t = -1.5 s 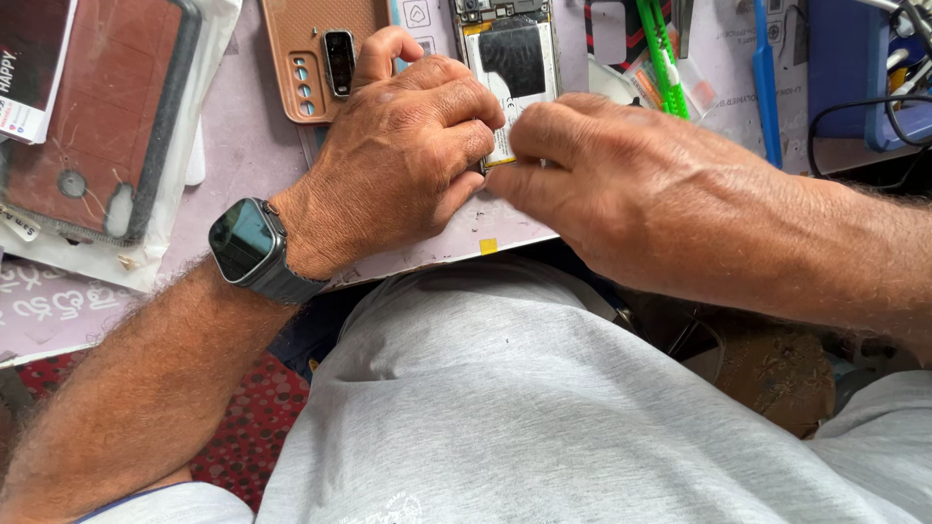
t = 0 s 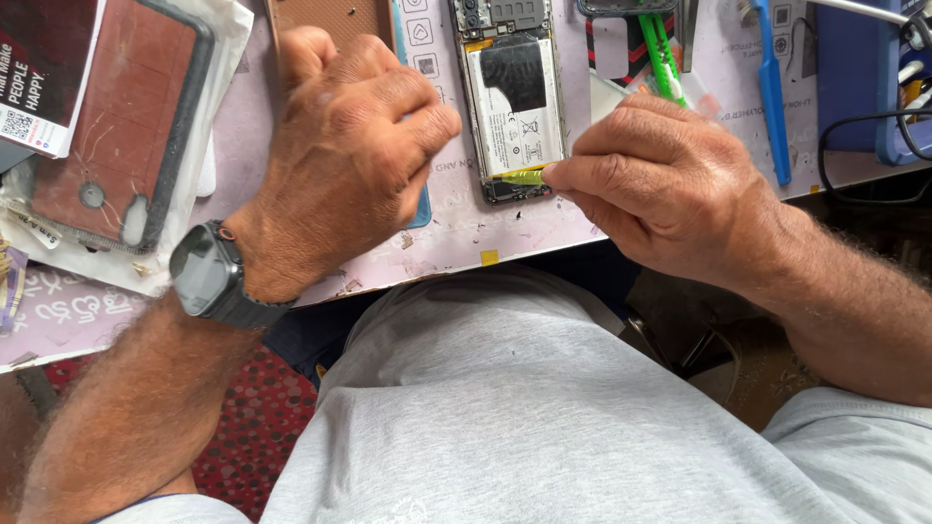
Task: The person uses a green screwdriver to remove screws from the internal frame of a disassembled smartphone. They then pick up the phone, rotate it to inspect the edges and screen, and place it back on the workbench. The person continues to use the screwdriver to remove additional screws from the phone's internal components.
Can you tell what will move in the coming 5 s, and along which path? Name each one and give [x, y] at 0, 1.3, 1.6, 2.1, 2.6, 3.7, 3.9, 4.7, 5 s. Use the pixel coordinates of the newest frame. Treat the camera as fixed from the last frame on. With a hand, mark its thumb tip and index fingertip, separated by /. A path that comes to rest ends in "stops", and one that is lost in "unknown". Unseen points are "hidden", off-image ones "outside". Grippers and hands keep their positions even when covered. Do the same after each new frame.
green precision screwdriver: [533, 176] [552, 163] [536, 179] [523, 187] [520, 186] hidden hidden hidden [504, 185]
left hand: [427, 125]/[446, 129] [320, 38]/[347, 43] [412, 125]/[417, 115] [476, 187]/[478, 170] [475, 181]/[476, 167] [481, 180]/[483, 169] [479, 181]/[485, 168] [530, 191]/[516, 182] [482, 172]/[483, 161]
right hand: [551, 193]/[554, 176] [578, 182]/[584, 170] [553, 205]/[564, 183] [544, 212]/[550, 194] [547, 211]/[549, 192] [544, 207]/[522, 202] [565, 193]/[533, 175] [521, 225]/[542, 189] [520, 198]/[557, 184]

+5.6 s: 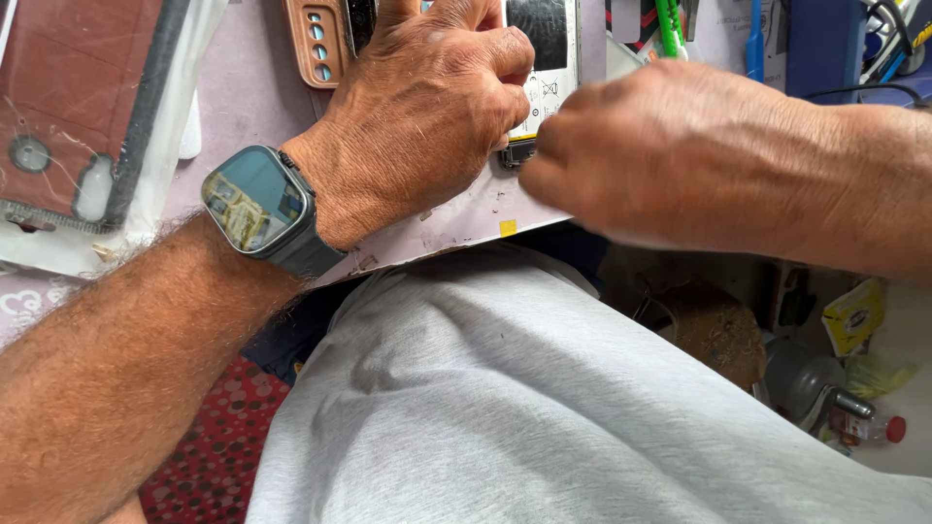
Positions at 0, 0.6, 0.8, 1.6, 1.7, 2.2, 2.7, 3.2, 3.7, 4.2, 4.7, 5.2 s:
green precision screwdriver: [534, 154] [537, 146] [538, 143] hidden hidden hidden [531, 155] [530, 158] [530, 164] [531, 171] [575, 148] [550, 162]
left hand: [498, 112]/[497, 124] [498, 105]/[491, 116] [497, 102]/[493, 106] [496, 100]/[503, 111] [498, 102]/[495, 109] [495, 101]/[495, 109] [500, 106]/[498, 113] [494, 106]/[501, 106] [495, 116]/[496, 112] [484, 106]/[493, 114] [488, 150]/[459, 162] [496, 151]/[471, 156]
right hand: [566, 188]/[557, 167] [597, 168]/[564, 140] [559, 159]/[600, 145] [585, 160]/[579, 149] [563, 169]/[552, 153] [550, 160]/[540, 155] [596, 154]/[614, 148] [593, 169]/[596, 158] [580, 164]/[592, 143] [609, 191]/[603, 169] [569, 165]/[592, 144] [543, 176]/[573, 170]

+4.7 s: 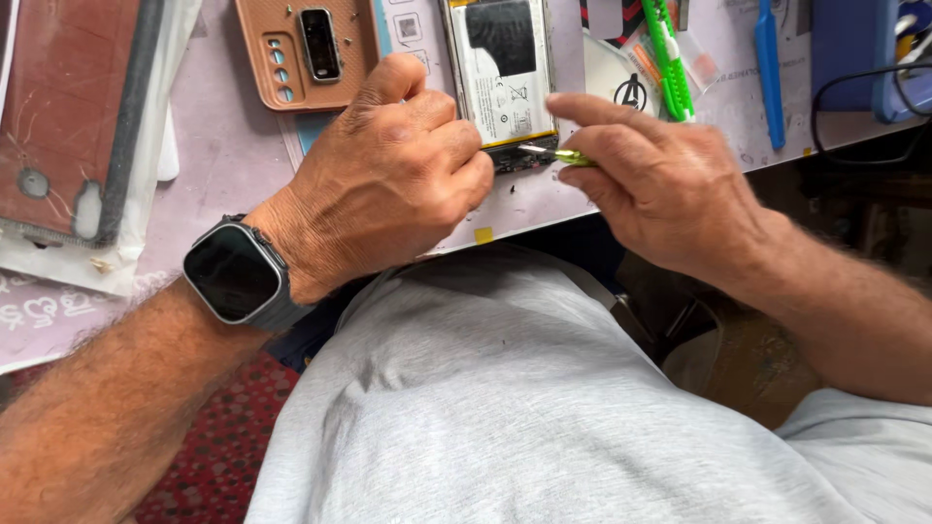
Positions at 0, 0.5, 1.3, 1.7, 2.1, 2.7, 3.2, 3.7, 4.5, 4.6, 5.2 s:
green precision screwdriver: [574, 157] [549, 171] [570, 163] [574, 190] [556, 182] [547, 181] [549, 178] [539, 177] [547, 177] [548, 176] [542, 172]
left hand: [478, 163]/[452, 176] [490, 164]/[464, 170] [329, 35]/[320, 61] [478, 163]/[484, 148] [482, 168]/[470, 171] [482, 167]/[470, 167] [484, 167]/[472, 167] [485, 167]/[473, 167] [490, 173]/[483, 165] stops
right hand: [567, 174]/[591, 152] [543, 185]/[574, 178] [568, 183]/[579, 168] [580, 212]/[595, 184] [576, 207]/[582, 192] [574, 201]/[577, 189] [575, 200]/[578, 188] [557, 216]/[574, 195] [592, 195]/[591, 183] [561, 214]/[543, 192] [572, 205]/[558, 197]

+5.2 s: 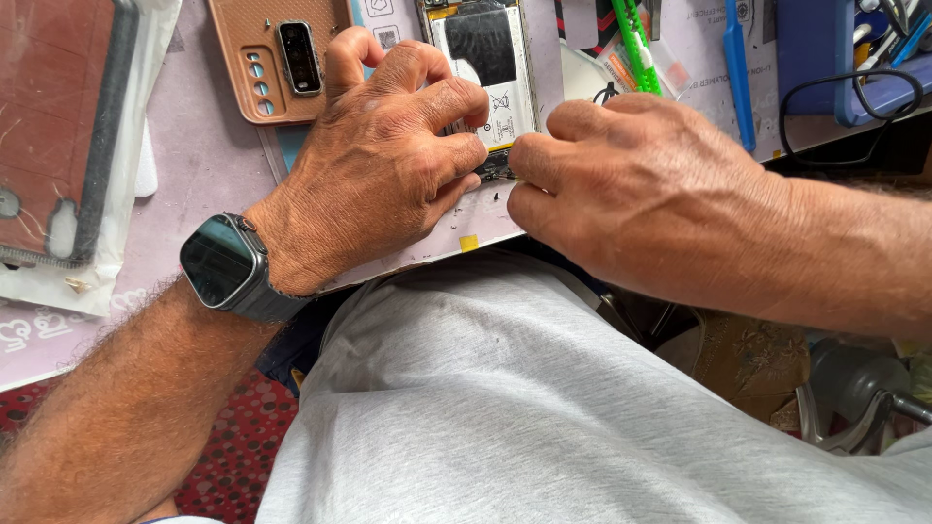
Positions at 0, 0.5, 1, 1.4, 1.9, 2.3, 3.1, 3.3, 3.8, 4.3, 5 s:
green precision screwdriver: [523, 173] [521, 170] [632, 135] [606, 171] [554, 170] [541, 178] [534, 176] [535, 175] [529, 184] [532, 190] [455, 221]
left hand: [476, 175]/[466, 167] [478, 177]/[464, 171] [475, 176]/[460, 185] [467, 179]/[461, 187] [462, 197]/[454, 154] [452, 187]/[451, 159] [449, 189]/[448, 160] [451, 189]/[450, 162] [451, 190]/[450, 164] [450, 179]/[447, 160] [214, 117]/[188, 99]
right hand: [554, 203]/[539, 197] [575, 180]/[548, 178] [603, 158]/[616, 125] [563, 190]/[575, 163] [539, 189]/[550, 164] [537, 194]/[544, 175] [532, 193]/[541, 174] [533, 189]/[538, 170] [530, 198]/[534, 180] [532, 207]/[544, 190] [477, 206]/[464, 191]

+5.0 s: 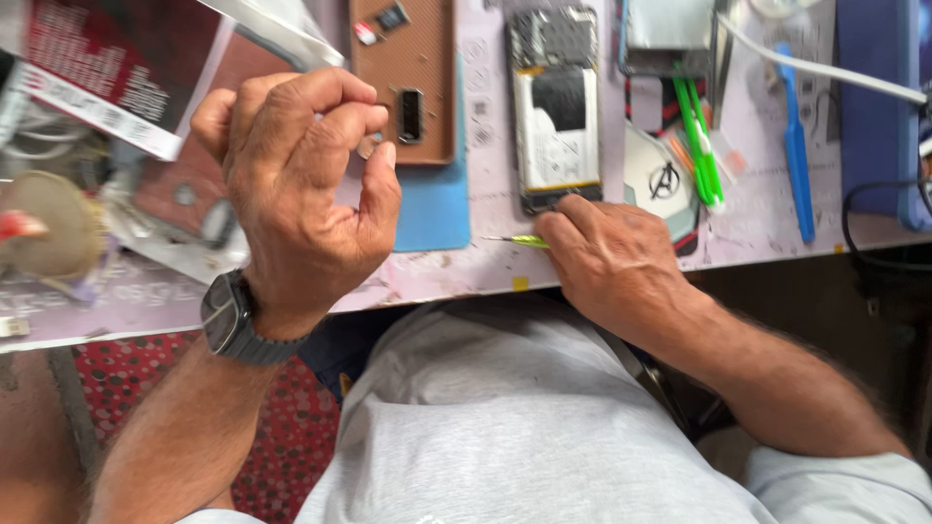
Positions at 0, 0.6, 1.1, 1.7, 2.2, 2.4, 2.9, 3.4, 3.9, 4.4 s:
green precision screwdriver: [534, 242] [518, 81] [500, 169] [451, 64] [370, 242] [373, 176] stops
opened smartphone with exposed battery: [556, 111] [556, 111] [556, 111] [556, 111] [556, 111] [556, 111] [539, 128] [567, 133] [569, 192] [536, 142]
left hand: [383, 143]/[375, 129] [323, 110]/[322, 79] [385, 152]/[375, 160] [374, 152]/[368, 141] [307, 135]/[309, 128] [359, 168]/[352, 146] [511, 258]/[528, 193] [519, 205]/[532, 114] [561, 115]/[564, 103] [553, 123]/[527, 55]
right hand: [549, 237]/[540, 223] [505, 75]/[526, 94] [464, 159]/[466, 143] [422, 56]/[442, 52] [399, 252]/[396, 233] [457, 203]/[472, 182] [549, 193]/[604, 117] [618, 162]/[603, 143] [625, 214]/[604, 195] [651, 225]/[608, 151]

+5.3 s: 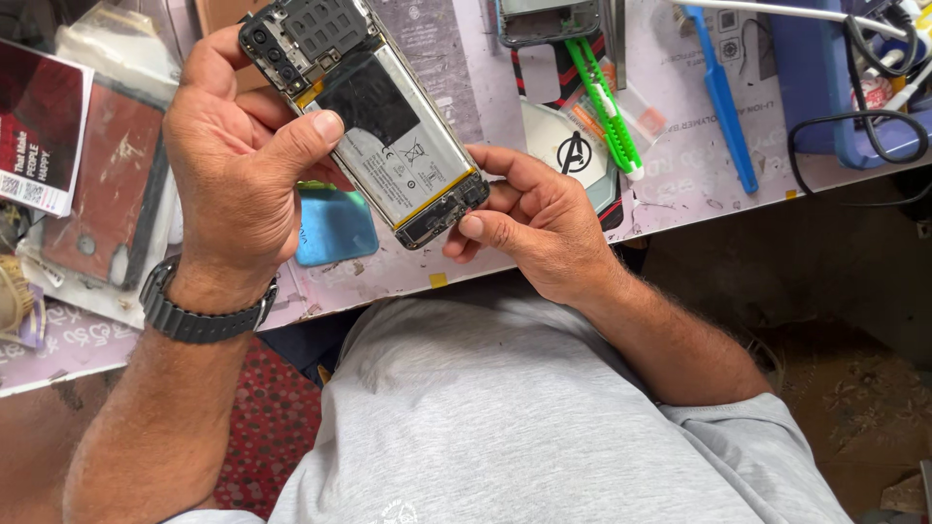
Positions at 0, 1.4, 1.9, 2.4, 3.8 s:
opened smartphone with exposed battery: [364, 116] [380, 93] [380, 96] [400, 98] [434, 86]
phone midframe with silver plate: [548, 12] outside outside outside [408, 94]
left hand: [329, 116]/[290, 42] [342, 92]/[358, 12] [276, 20]/[404, 13] [226, 16]/outside [398, 70]/[440, 7]
right hand: [474, 221]/[455, 156] [521, 51]/outside [661, 114]/[546, 94] [580, 161]/[545, 57] [463, 217]/[499, 86]

